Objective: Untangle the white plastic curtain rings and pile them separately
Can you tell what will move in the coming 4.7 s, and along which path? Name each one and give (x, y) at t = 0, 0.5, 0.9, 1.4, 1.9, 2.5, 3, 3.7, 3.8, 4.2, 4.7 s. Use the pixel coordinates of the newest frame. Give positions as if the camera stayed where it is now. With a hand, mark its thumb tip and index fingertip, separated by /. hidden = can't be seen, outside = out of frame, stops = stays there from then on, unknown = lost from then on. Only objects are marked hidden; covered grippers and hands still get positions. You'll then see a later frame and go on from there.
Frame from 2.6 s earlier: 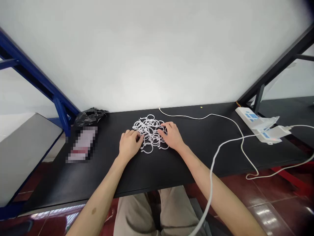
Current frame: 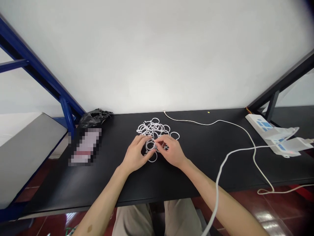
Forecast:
white plastic curtain ring: (151, 146) (123, 135) (118, 135) stops
white plastic curtain ring: (152, 157) (152, 156) (145, 152) (156, 146) (157, 149) (155, 145) (159, 140) (151, 146) (151, 145) (108, 135) (110, 139)
left hand: (153, 149)/(153, 138) (126, 136)/(118, 127) (137, 138)/(138, 134) (152, 148)/(154, 143) (153, 147)/(154, 149) (153, 147)/(154, 147) (141, 137)/(141, 135) (155, 151)/(154, 140) (153, 148)/(153, 139) (123, 134)/(114, 127) (151, 148)/(151, 136)
right hand: (157, 144)/(154, 143) (149, 160)/(152, 154) (152, 150)/(152, 152) (159, 138)/(157, 142) (157, 142)/(154, 135) (158, 138)/(157, 137) (161, 137)/(159, 136) (156, 142)/(154, 142) (156, 143)/(153, 138) (146, 152)/(146, 150) (154, 146)/(150, 145)

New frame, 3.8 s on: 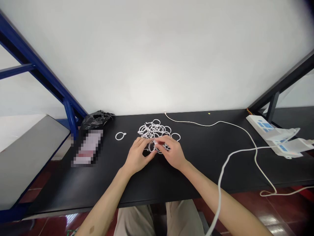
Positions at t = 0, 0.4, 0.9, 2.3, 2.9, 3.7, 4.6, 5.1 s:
white plastic curtain ring: (152, 146) (110, 137) (112, 140) stops
white plastic curtain ring: hidden (144, 146) (148, 146) (134, 136) (116, 137) stops
white plastic curtain ring: hidden hidden hidden hidden (160, 146) (155, 145) (152, 146) (151, 146)
left hand: (154, 150)/(154, 140) (125, 135)/(116, 128) (152, 149)/(152, 137) (139, 139)/(137, 129) (136, 138)/(134, 132) (153, 149)/(155, 138) (154, 148)/(153, 137) (154, 148)/(153, 139)
right hand: (157, 144)/(154, 140) (148, 153)/(148, 151) (155, 147)/(151, 146) (160, 142)/(159, 139) (157, 149)/(157, 139) (155, 148)/(154, 139) (159, 145)/(156, 146) (159, 144)/(154, 142)

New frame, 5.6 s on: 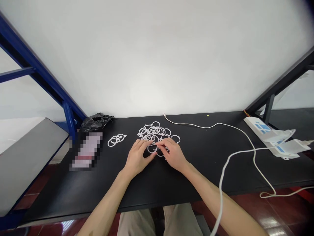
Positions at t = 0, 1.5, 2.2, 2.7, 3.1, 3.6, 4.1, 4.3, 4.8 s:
white plastic curtain ring: (152, 149) (125, 143) (125, 143) (125, 143) hidden hidden hidden hidden hidden
white plastic curtain ring: hidden (154, 146) (153, 148) (152, 148) (139, 141) hidden hidden hidden (121, 144)
white plastic curtain ring: hidden hidden hidden hidden hidden hidden (164, 143) (162, 140) (155, 148)
left hand: (154, 151)/(154, 142) (154, 150)/(154, 139) (155, 151)/(155, 139) (154, 150)/(155, 140) (142, 143)/(141, 133) (130, 142)/(129, 136) (125, 143)/(128, 138) (136, 142)/(135, 136) (154, 151)/(152, 139)
right hand: (160, 145)/(155, 146) (157, 149)/(156, 150) (160, 147)/(153, 146) (159, 146)/(155, 146) (161, 143)/(159, 138) (165, 143)/(163, 143) (162, 146)/(162, 147) (164, 140)/(163, 141) (158, 149)/(156, 140)

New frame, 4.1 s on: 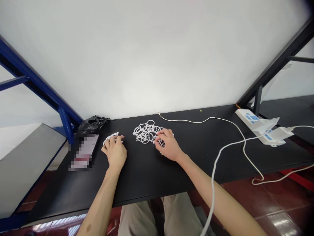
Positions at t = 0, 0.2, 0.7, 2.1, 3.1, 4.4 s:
white plastic curtain ring: (157, 139) (154, 136) (148, 144) (149, 149) (114, 142) (113, 143)
white plastic curtain ring: hidden hidden hidden hidden (161, 140) (143, 149)
left hand: (121, 142)/(124, 138) (131, 141)/(130, 135) (149, 148)/(146, 137) (151, 151)/(150, 144) (119, 143)/(116, 136) (140, 145)/(142, 142)
right hand: (156, 142)/(156, 143) (157, 136)/(157, 137) (152, 145)/(150, 137) (152, 145)/(148, 146) (158, 141)/(158, 137) (150, 148)/(145, 146)

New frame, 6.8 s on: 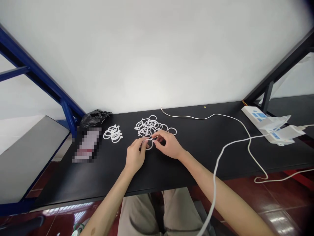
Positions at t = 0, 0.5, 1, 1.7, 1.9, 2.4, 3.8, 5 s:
white plastic curtain ring: (149, 144) (149, 146) (148, 143) (126, 134) (112, 133) (115, 132) hidden hidden
white plastic curtain ring: hidden hidden hidden (170, 146) (170, 146) (170, 147) (143, 147) (145, 147)
left hand: (146, 141)/(149, 140) (146, 141)/(150, 141) (151, 144)/(152, 136) (130, 134)/(125, 127) (117, 131)/(110, 125) (118, 132)/(116, 127) (141, 142)/(145, 140) (149, 148)/(149, 141)
right hand: (155, 142)/(152, 138) (154, 142)/(148, 142) (154, 140)/(151, 141) (163, 130)/(161, 128) (169, 125)/(167, 125) (172, 152)/(162, 145) (150, 149)/(144, 145) (152, 144)/(148, 142)

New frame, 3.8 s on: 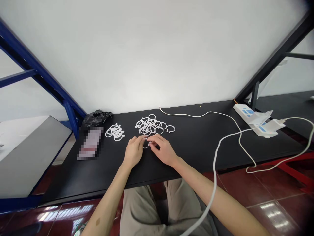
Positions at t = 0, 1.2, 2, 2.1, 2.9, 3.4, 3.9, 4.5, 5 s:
white plastic curtain ring: (145, 143) (147, 142) (125, 121) (125, 121) (125, 121) (125, 121) (125, 121) (125, 121) (123, 125)
white plastic curtain ring: hidden hidden (147, 140) (148, 141) (149, 141) (148, 142) (148, 142) (126, 128) (126, 129)
left hand: (143, 139)/(146, 137) (151, 144)/(150, 137) (150, 145)/(148, 134) (151, 146)/(149, 135) (151, 146)/(148, 148) (151, 147)/(149, 148) (152, 147)/(149, 148) (129, 130)/(126, 123) (128, 130)/(126, 127)
right hand: (151, 144)/(146, 141) (153, 140)/(149, 138) (153, 140)/(151, 141) (152, 141)/(150, 141) (153, 141)/(150, 138) (154, 141)/(150, 139) (153, 141)/(150, 140) (165, 133)/(169, 133) (173, 131)/(170, 128)

